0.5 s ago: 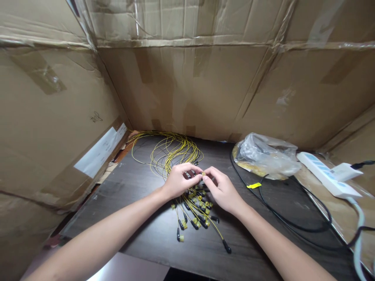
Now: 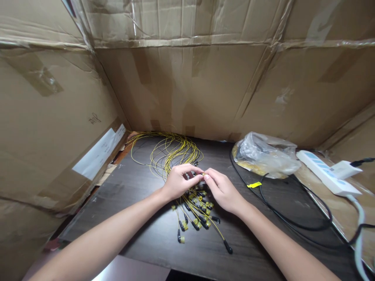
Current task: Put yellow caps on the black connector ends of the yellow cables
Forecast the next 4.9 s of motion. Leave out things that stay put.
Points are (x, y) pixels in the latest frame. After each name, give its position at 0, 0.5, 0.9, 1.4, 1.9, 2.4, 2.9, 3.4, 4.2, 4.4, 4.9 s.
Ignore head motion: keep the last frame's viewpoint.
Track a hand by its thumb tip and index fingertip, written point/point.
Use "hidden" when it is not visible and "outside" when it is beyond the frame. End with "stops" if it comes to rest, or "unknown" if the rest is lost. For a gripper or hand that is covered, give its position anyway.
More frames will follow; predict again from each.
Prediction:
right hand: (205, 175)/(204, 185) (204, 174)/(203, 180) (204, 175)/(204, 178) (205, 175)/(202, 176) (205, 174)/(204, 179) (205, 173)/(203, 180) (206, 173)/(204, 178) stops

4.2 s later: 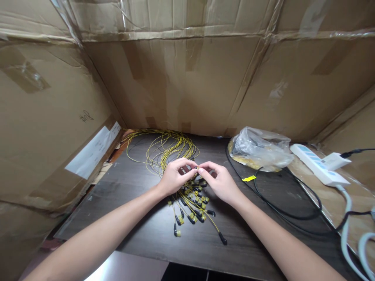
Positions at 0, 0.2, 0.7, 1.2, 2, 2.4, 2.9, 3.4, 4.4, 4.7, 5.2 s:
right hand: (199, 169)/(196, 171) (199, 170)/(198, 172) (199, 171)/(198, 171) (200, 168)/(200, 176) (200, 170)/(197, 173) (201, 169)/(198, 177) (201, 169)/(197, 172) (201, 167)/(200, 177) (201, 167)/(200, 178) (200, 169)/(200, 171) (200, 169)/(199, 172)

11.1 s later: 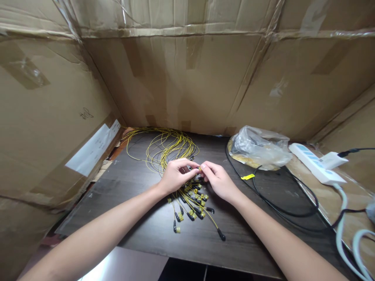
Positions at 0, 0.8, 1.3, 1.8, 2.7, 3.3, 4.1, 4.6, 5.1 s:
right hand: (201, 165)/(202, 176) (199, 167)/(200, 171) (199, 166)/(200, 173) (199, 167)/(200, 172) (199, 166)/(200, 167) (198, 167)/(199, 169) (199, 170)/(198, 171) (198, 170)/(196, 171) (200, 167)/(197, 174)

